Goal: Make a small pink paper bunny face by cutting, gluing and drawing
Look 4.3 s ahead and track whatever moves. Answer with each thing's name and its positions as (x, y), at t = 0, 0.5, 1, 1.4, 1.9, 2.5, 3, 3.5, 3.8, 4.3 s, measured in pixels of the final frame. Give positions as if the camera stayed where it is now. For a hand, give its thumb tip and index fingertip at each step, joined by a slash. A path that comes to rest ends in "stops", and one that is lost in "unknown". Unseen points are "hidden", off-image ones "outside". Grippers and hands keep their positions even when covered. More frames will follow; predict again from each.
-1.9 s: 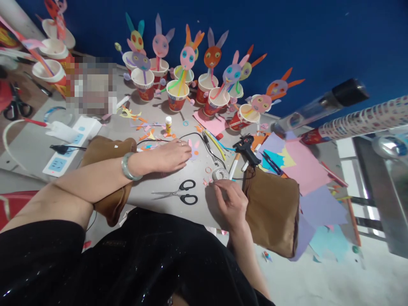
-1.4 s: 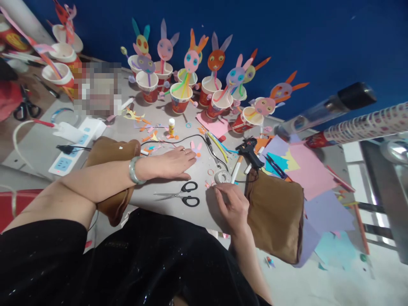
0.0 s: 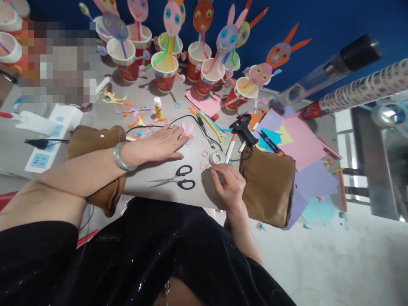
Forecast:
left hand: (181, 155)/(186, 140) (177, 138)/(176, 141) (175, 140)/(176, 141) (168, 147)/(182, 141) (167, 148)/(180, 142) (169, 146)/(180, 143) (168, 146)/(178, 145) stops

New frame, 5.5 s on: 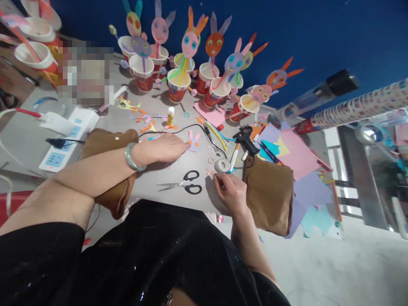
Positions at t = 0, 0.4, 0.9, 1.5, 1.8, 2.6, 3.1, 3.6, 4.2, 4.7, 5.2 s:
small blue paper piece: hidden (237, 168) (236, 173) (234, 178) (217, 159) (205, 156) (205, 154) (204, 156) (207, 156) (207, 155) (203, 158)
left hand: (177, 149)/(182, 151) (181, 138)/(179, 140) (190, 122)/(195, 120) (196, 121)/(200, 112) (205, 141)/(206, 142) (206, 152)/(203, 154) (203, 149)/(201, 152) (201, 153)/(203, 154) (202, 154)/(201, 155) (202, 153)/(201, 155) (199, 157)/(200, 159)
right hand: (216, 175)/(214, 176) (242, 171)/(240, 171) (236, 175)/(237, 174) (239, 178)/(238, 179) (221, 162)/(219, 165) (207, 155)/(206, 159) (207, 158)/(212, 149) (206, 155)/(209, 159) (211, 149)/(209, 158) (205, 156)/(208, 158) (202, 160)/(205, 162)

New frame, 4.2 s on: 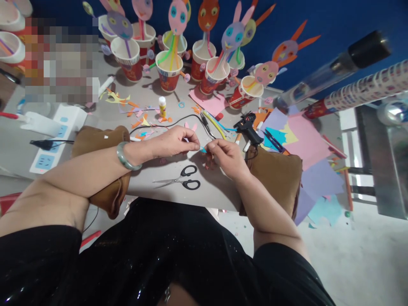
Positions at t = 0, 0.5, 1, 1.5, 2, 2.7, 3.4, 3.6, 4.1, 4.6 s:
left hand: (198, 148)/(197, 149) (198, 147)/(197, 150) (194, 152)/(196, 154) (191, 156)/(193, 158) (190, 154)/(192, 157) (200, 146)/(200, 146) (199, 148)/(200, 145) (195, 146)/(201, 145) (200, 148)/(200, 151) (200, 152)/(199, 155)
right hand: (206, 142)/(205, 152) (200, 150)/(204, 152) (198, 154)/(201, 157) (197, 157)/(200, 161) (200, 161)/(202, 164) (208, 155)/(206, 154) (200, 150)/(207, 153) (202, 148)/(207, 152) (199, 150)/(206, 153) (199, 150)/(206, 153)

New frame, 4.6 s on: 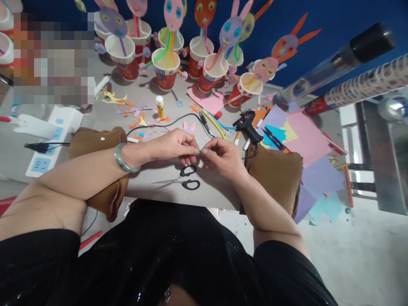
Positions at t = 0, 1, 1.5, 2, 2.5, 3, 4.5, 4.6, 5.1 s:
left hand: (199, 152)/(198, 155) (197, 137)/(195, 142) (199, 149)/(197, 147) (198, 148)/(196, 152) (196, 152)/(195, 156) (193, 157)/(193, 160) (198, 143)/(193, 152) (198, 141)/(193, 152) (196, 153)/(195, 157)

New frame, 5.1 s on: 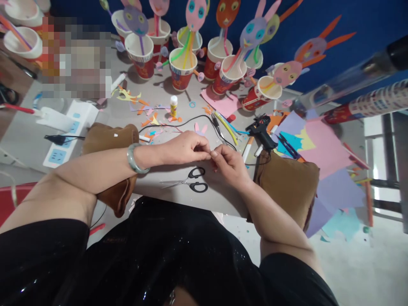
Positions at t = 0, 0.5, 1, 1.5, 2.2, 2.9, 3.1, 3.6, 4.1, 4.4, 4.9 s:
left hand: (208, 156)/(205, 160) (209, 155)/(206, 158) (213, 154)/(207, 159) (210, 157)/(201, 162) (207, 159)/(202, 157) (208, 145)/(191, 149) (204, 142)/(201, 141) (203, 110)/(191, 121) (169, 41)/(164, 75) (182, 64)/(179, 90) (155, 21)/(160, 66)
right hand: (211, 151)/(215, 162) (223, 143)/(212, 162) (208, 156)/(206, 148) (211, 156)/(207, 160) (212, 150)/(208, 166) (212, 158)/(215, 163) (217, 156)/(216, 145) (213, 156)/(211, 152) (186, 165)/(185, 164) (179, 172)/(181, 175) (165, 157)/(164, 157)

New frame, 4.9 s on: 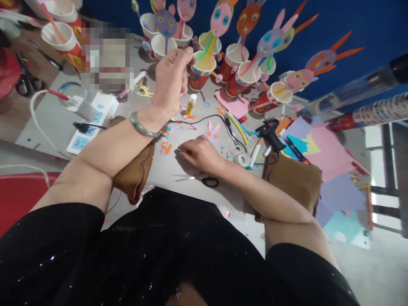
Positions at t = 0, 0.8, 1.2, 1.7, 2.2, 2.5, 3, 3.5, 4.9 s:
left hand: (195, 25)/(189, 65) (203, 55)/(196, 75) (203, 58)/(197, 76) (207, 59)/(200, 78) (205, 63)/(201, 81) (208, 62)/(201, 81) (213, 60)/(200, 78) (188, 35)/(182, 55) (194, 33)/(189, 54)
right hand: (180, 152)/(178, 152) (171, 148)/(170, 150) (178, 148)/(180, 152) (178, 149)/(176, 151) (176, 149)/(174, 151) (172, 147)/(170, 149) (170, 151)/(165, 150) (174, 145)/(168, 142) (172, 129)/(170, 134)

